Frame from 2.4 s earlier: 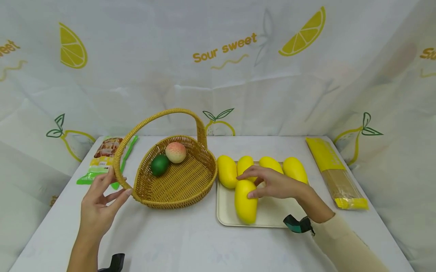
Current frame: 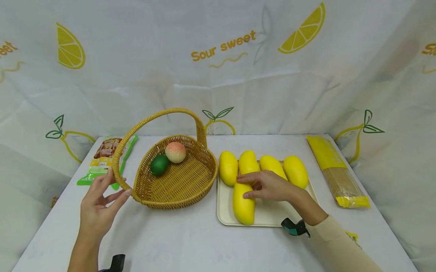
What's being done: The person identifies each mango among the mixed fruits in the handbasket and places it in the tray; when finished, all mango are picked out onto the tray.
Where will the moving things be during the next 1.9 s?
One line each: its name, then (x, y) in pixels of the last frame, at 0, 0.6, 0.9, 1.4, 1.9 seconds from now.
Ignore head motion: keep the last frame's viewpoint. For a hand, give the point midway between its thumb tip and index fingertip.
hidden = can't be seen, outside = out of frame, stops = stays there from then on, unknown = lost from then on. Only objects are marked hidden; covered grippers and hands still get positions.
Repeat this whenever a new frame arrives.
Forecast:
right hand: (245, 190) (245, 189) (245, 189) (250, 188) (258, 185)

